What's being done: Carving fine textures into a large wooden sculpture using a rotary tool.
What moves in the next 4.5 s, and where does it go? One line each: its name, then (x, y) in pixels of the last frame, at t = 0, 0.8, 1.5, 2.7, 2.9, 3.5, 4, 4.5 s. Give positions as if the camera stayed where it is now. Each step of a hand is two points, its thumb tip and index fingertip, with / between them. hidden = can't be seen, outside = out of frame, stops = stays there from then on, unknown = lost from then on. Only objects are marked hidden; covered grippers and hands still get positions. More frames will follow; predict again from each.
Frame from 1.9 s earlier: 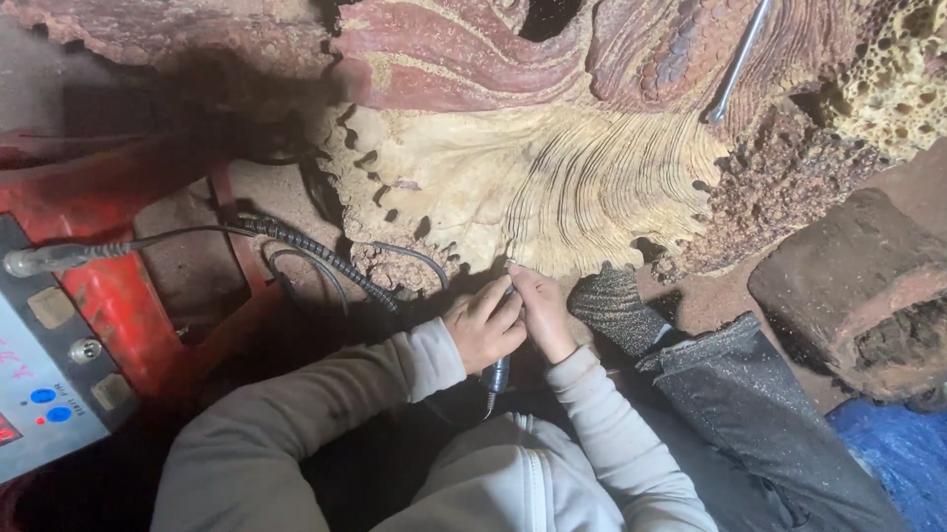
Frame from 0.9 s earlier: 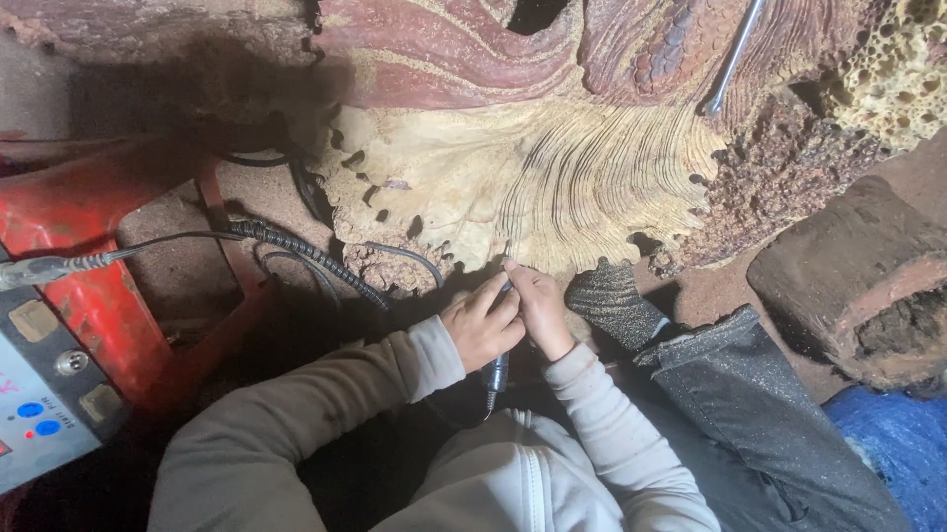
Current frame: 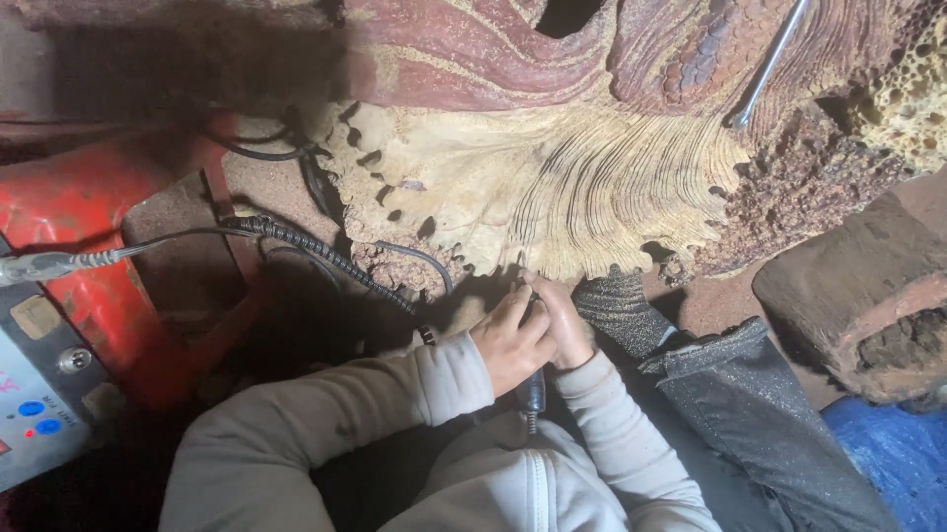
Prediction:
dark handheld rotary carving tool: (533, 375) (533, 375) (530, 384) (518, 400) (504, 385) (501, 365) (503, 366) (516, 370)
left hand: (546, 327)/(546, 323) (544, 329)/(546, 321) (542, 335)/(542, 331) (525, 357)/(530, 351) (524, 344)/(524, 339) (529, 319)/(526, 316) (527, 319)/(525, 317) (539, 319)/(536, 320)
right hand: (523, 266)/(515, 287) (520, 265)/(511, 288) (523, 277)/(516, 299) (517, 302)/(510, 323) (523, 285)/(514, 308) (524, 265)/(515, 290) stops

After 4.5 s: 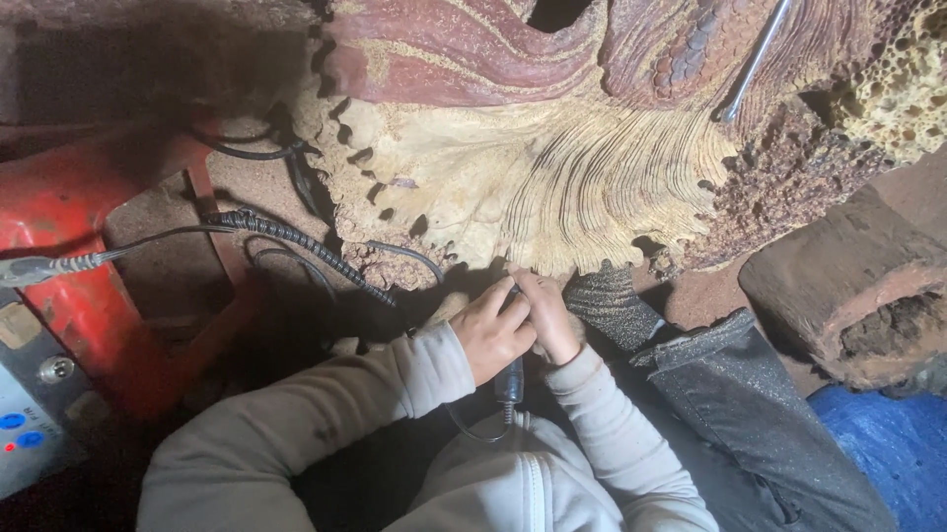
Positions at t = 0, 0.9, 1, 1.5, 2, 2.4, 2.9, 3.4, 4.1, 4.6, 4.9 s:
dark handheld rotary carving tool: (509, 368) (510, 378) (510, 378) (508, 387) (505, 392) (483, 388) (483, 357) (488, 357) (504, 367) stops
left hand: (531, 317)/(528, 317) (531, 330)/(529, 330) (531, 334)/(529, 332) (527, 339)/(526, 339) (524, 345)/(522, 344) (515, 345)/(507, 344) (513, 312)/(508, 314) (519, 313)/(513, 312) (526, 318)/(521, 324) (526, 326)/(523, 328) (523, 329)/(522, 332)
right hand: (515, 262)/(509, 290) (510, 274)/(502, 299) (512, 277)/(502, 302) (514, 290)/(507, 316) (510, 298)/(504, 321) (508, 286)/(501, 311) (509, 258)/(503, 283) (511, 258)/(503, 287) (510, 265)/(502, 290) (512, 275)/(499, 292) (511, 279)/(504, 300)

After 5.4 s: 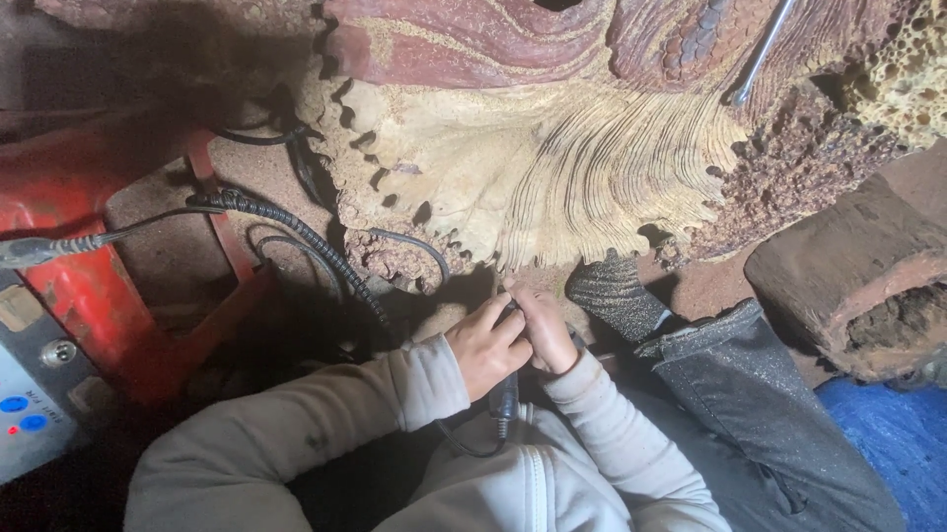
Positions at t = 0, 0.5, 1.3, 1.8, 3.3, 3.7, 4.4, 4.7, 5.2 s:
dark handheld rotary carving tool: (505, 380) (503, 385) (470, 389) (491, 385) (486, 350) (489, 352) (482, 358) (482, 363) (479, 371)
left hand: (526, 335)/(521, 338) (525, 342)/(522, 345) (502, 354)/(497, 356) (521, 347)/(515, 347) (517, 312)/(510, 311) (517, 314)/(516, 313) (511, 318)/(507, 322) (513, 324)/(506, 330) (514, 332)/(504, 337)
right hand: (513, 285)/(508, 310) (513, 289)/(508, 314) (497, 291)/(491, 316) (509, 289)/(503, 315) (509, 250)/(499, 280) (511, 251)/(502, 278) (509, 260)/(496, 285) (508, 263)/(497, 290) (506, 274)/(500, 305)

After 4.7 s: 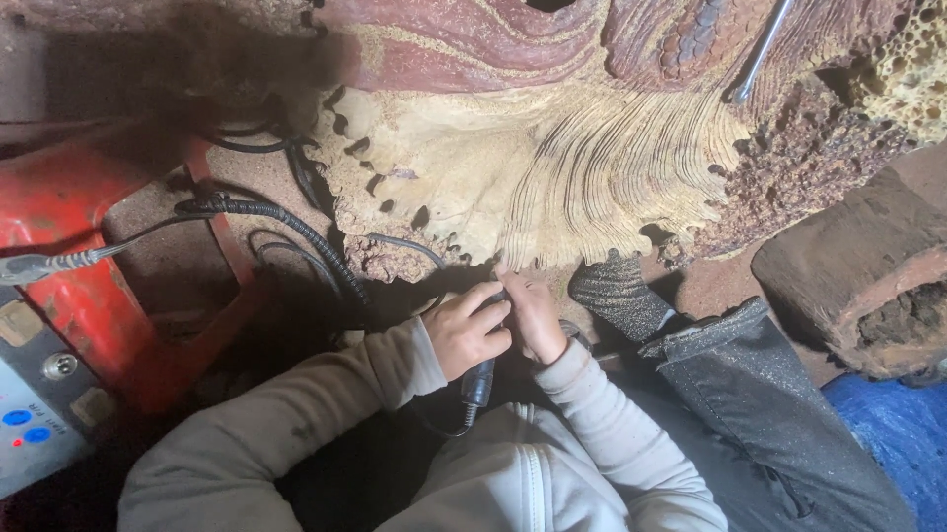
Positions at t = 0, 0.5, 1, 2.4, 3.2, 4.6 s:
dark handheld rotary carving tool: (479, 365) (477, 373) (474, 378) (480, 351) (474, 352) (530, 369)
left hand: (508, 325)/(501, 332) (509, 333)/(500, 338) (504, 342)/(498, 342) (511, 308)/(505, 307) (504, 314)/(497, 315) (558, 357)/(545, 356)
right hand: (504, 264)/(494, 291) (502, 275)/(497, 306) (500, 277)/(496, 307) (501, 249)/(494, 277) (496, 251)/(491, 287) (534, 282)/(528, 310)

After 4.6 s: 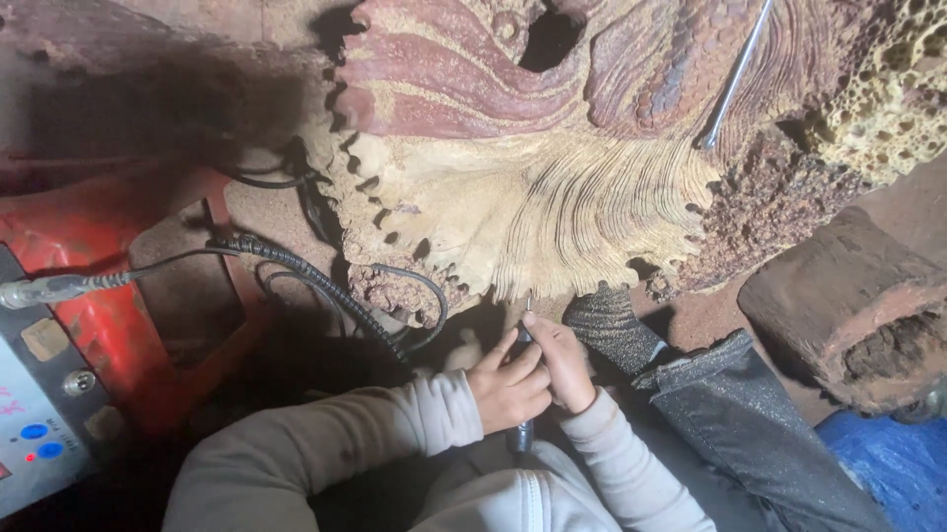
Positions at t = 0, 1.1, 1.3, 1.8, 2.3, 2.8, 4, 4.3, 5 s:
dark handheld rotary carving tool: (524, 399) (549, 274) (560, 260) (560, 244) (559, 241) (557, 243) (553, 258) (550, 261) (548, 269)
left hand: (551, 388)/(539, 387) (575, 283)/(576, 273) (585, 267)/(580, 260) (581, 250)/(569, 250) (581, 247)/(570, 245) (577, 252)/(566, 248) (579, 264)/(569, 259) (577, 267)/(570, 259) (580, 276)/(562, 269)
right hand: (528, 314)/(522, 341) (572, 205)/(558, 231) (585, 191)/(571, 217) (597, 175)/(581, 201) (600, 171)/(584, 195) (594, 172)/(581, 201) (577, 182)/(571, 213) (572, 186)/(567, 219) (565, 194)/(557, 225)

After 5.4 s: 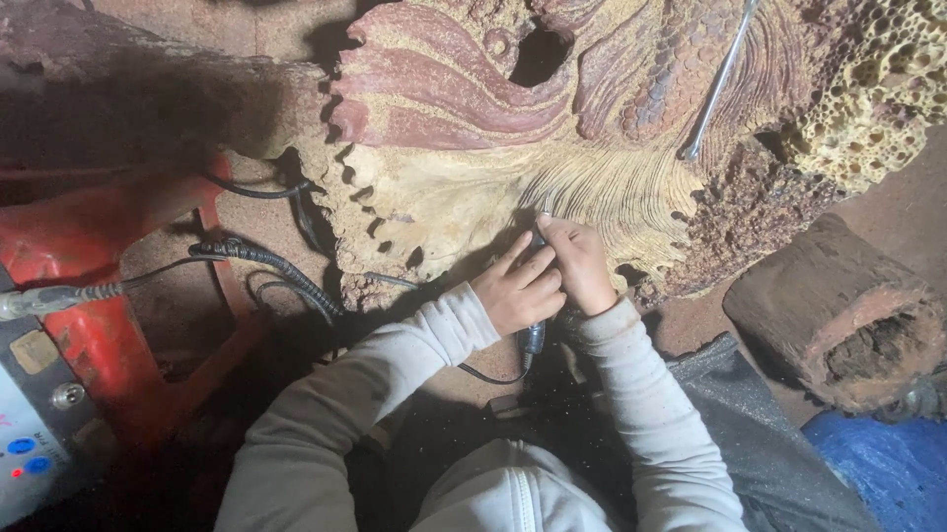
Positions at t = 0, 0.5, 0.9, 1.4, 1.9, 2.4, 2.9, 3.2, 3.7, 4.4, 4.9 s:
dark handheld rotary carving tool: (537, 293) (536, 294) (537, 296) (536, 299) (536, 301) (535, 309) (534, 307) (533, 307) (533, 314) (541, 330) (568, 329)
left hand: (566, 302)/(550, 290) (566, 302)/(549, 292) (566, 297)/(550, 294) (570, 303)/(550, 294) (568, 303)/(552, 297) (561, 307)/(548, 305) (561, 306)/(549, 301) (559, 307)/(550, 302) (559, 305)/(552, 304) (568, 315)/(556, 322) (592, 304)/(582, 309)
right hand: (546, 219)/(541, 248) (542, 223)/(538, 253) (542, 225)/(536, 254) (542, 229)/(533, 255) (542, 232)/(533, 259) (542, 236)/(535, 265) (545, 231)/(537, 260) (542, 232)/(537, 264) (538, 236)/(534, 269) (539, 252)/(534, 279) (554, 245)/(547, 266)

